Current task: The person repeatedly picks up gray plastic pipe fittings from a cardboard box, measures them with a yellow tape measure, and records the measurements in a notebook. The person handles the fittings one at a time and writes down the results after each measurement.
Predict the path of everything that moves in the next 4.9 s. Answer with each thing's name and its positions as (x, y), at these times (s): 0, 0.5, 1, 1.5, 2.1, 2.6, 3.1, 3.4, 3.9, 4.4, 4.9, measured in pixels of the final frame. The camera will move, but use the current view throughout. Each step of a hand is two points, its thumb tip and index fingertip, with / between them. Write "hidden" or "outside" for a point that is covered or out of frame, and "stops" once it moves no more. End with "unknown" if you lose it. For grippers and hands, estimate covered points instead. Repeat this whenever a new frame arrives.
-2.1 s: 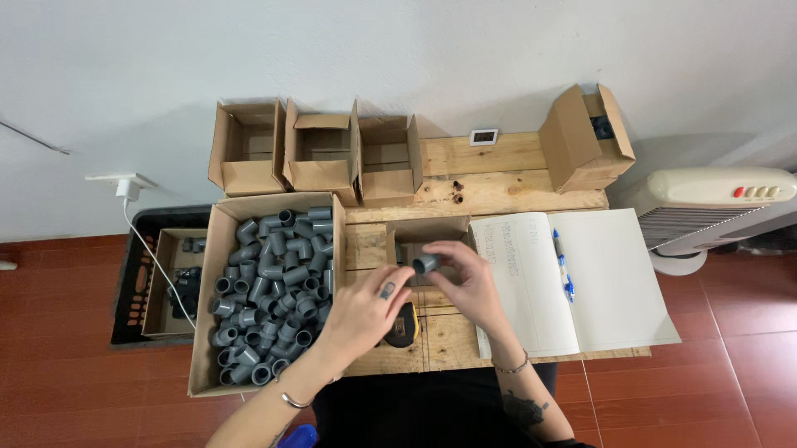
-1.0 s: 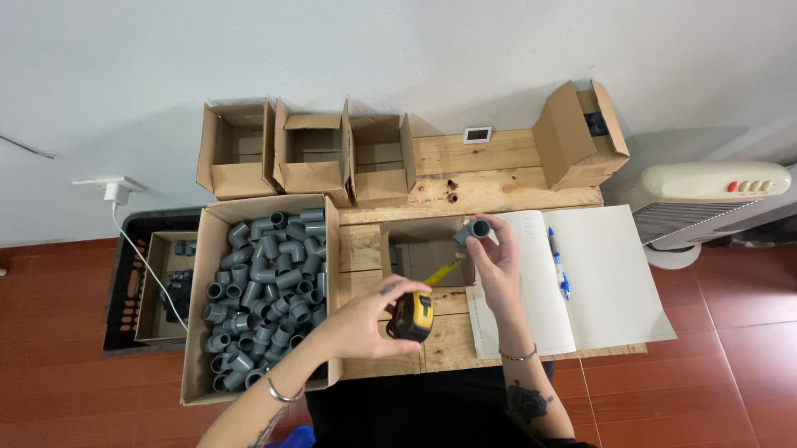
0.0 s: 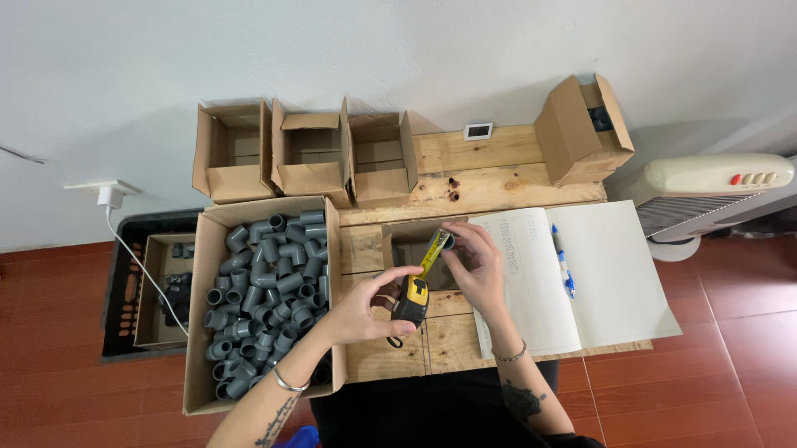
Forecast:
right hand: (442, 251)/(446, 226) (445, 250)/(447, 226) (444, 251)/(446, 227) (449, 246)/(451, 226) (452, 244)/(453, 226) (453, 246)/(453, 226) (452, 246)/(452, 227) (456, 243)/(451, 228) (467, 237)/(461, 227) stops

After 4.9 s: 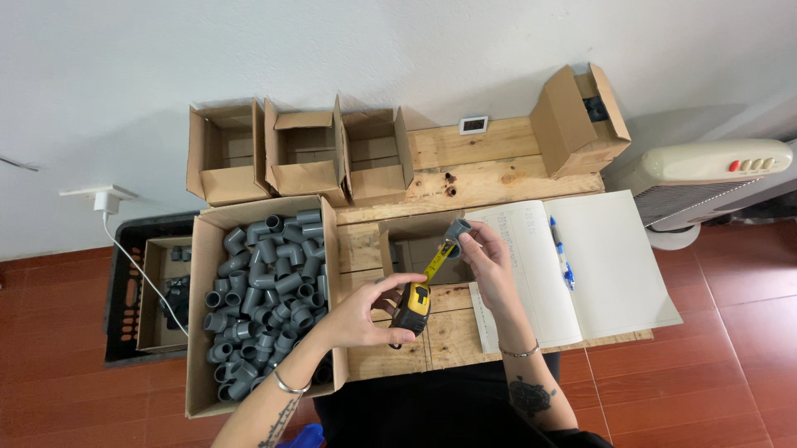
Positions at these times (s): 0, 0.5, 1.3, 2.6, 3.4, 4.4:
gray plastic elbow fitting: (457, 233) (457, 233) (436, 241) (437, 243) (443, 239) (437, 236)
left hand: (417, 344)/(426, 279) (418, 344)/(427, 279) (419, 342)/(425, 276) (420, 339)/(426, 276) (422, 338)/(424, 270) (425, 335)/(418, 262)
right hand: (463, 232)/(455, 222) (464, 234)/(454, 224) (451, 248)/(440, 233) (454, 241)/(442, 230) (456, 242)/(445, 228) (443, 251)/(445, 229)

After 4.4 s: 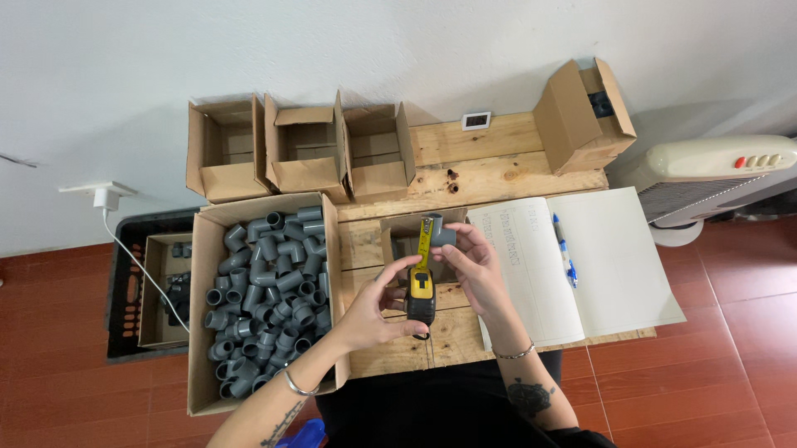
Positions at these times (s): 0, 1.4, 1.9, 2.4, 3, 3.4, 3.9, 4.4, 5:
yellow and black tape measure: (421, 295) (421, 295) (427, 309) stops
gray plastic elbow fitting: (438, 233) (440, 233) (451, 237) (452, 238) (453, 239) (452, 240) (448, 236) (440, 230) (439, 232)
left hand: (426, 333)/(419, 259) (427, 332)/(420, 259) (431, 347)/(433, 273) stops
right hand: (445, 248)/(446, 226) (447, 246)/(446, 226) (472, 235)/(451, 231) (471, 237)/(447, 233) (472, 237)/(448, 232) (472, 237)/(447, 232) (469, 233)/(448, 228) (460, 237)/(445, 222) (457, 235)/(443, 223)

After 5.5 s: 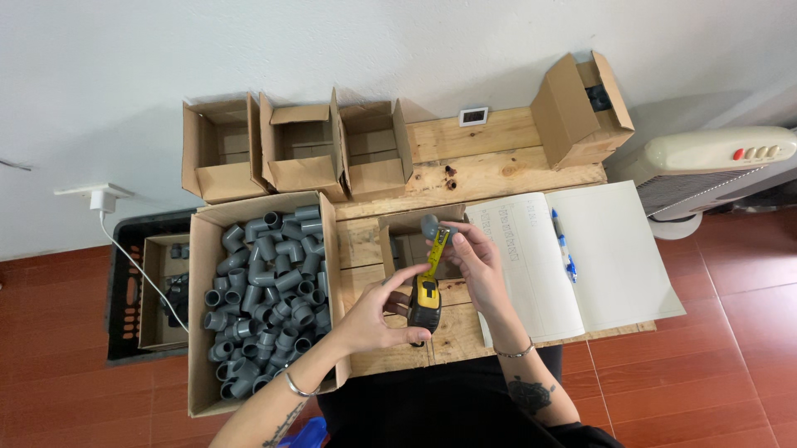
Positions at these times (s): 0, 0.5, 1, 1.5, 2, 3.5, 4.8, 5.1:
yellow and black tape measure: (425, 305) (425, 306) (422, 342) (412, 331) stops
gray plastic elbow fitting: (436, 229) (435, 230) (468, 225) (440, 240) (418, 261) (409, 269) stops
left hand: (431, 341)/(428, 269) (430, 345)/(429, 269) (426, 369)/(437, 322) (423, 353)/(428, 320) (400, 294)/(394, 277) stops
right hand: (455, 232)/(440, 220) (459, 233)/(441, 220) (493, 225)/(475, 222) (457, 239)/(446, 223) (412, 249)/(410, 244) (580, 220)/(572, 208) (562, 222)/(560, 224) (558, 222)/(557, 227)

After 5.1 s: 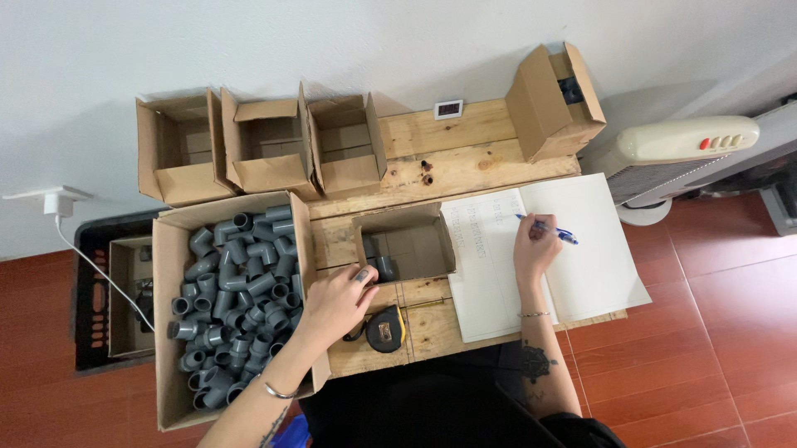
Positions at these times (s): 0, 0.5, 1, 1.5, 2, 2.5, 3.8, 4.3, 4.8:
yellow and black tape measure: (385, 330) (385, 330) (385, 330) (385, 330) (385, 330) (385, 330) (393, 329) (393, 330) (395, 295)
left hand: (375, 290)/(371, 282) (375, 293)/(370, 282) (374, 294)/(371, 283) (353, 281)/(354, 272) (249, 257)/(250, 252) (251, 261)/(245, 261) (402, 355)/(391, 327) (384, 365)/(395, 335) (402, 338)/(397, 273)
right hand: (533, 215)/(531, 220) (530, 222)/(531, 213) (561, 240)/(537, 227) (485, 257)/(466, 250) (475, 260)/(457, 257) (469, 261)/(450, 261) (413, 256)/(418, 232) (426, 247)/(436, 222) (419, 239)/(420, 219)

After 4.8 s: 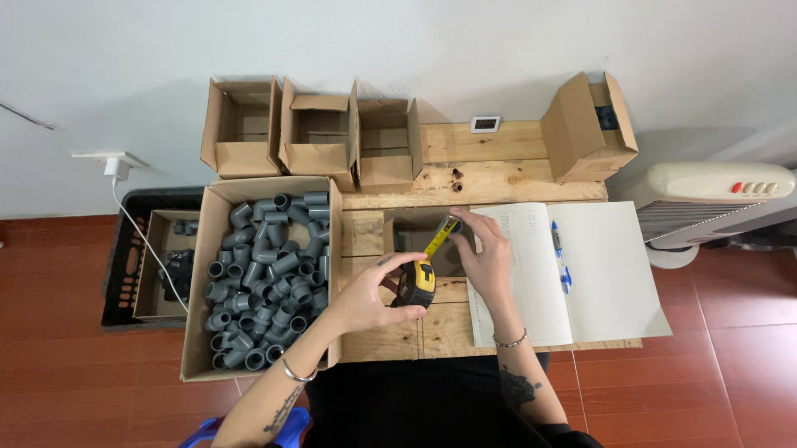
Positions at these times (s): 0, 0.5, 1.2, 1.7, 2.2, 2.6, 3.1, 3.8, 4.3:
right hand: (448, 232)/(452, 212) (441, 233)/(442, 213) (443, 234)/(445, 214) (445, 235)/(447, 215) (449, 231)/(451, 212) (454, 229)/(453, 215) (455, 229)/(454, 213) (456, 230)/(454, 213) (471, 222)/(465, 213)

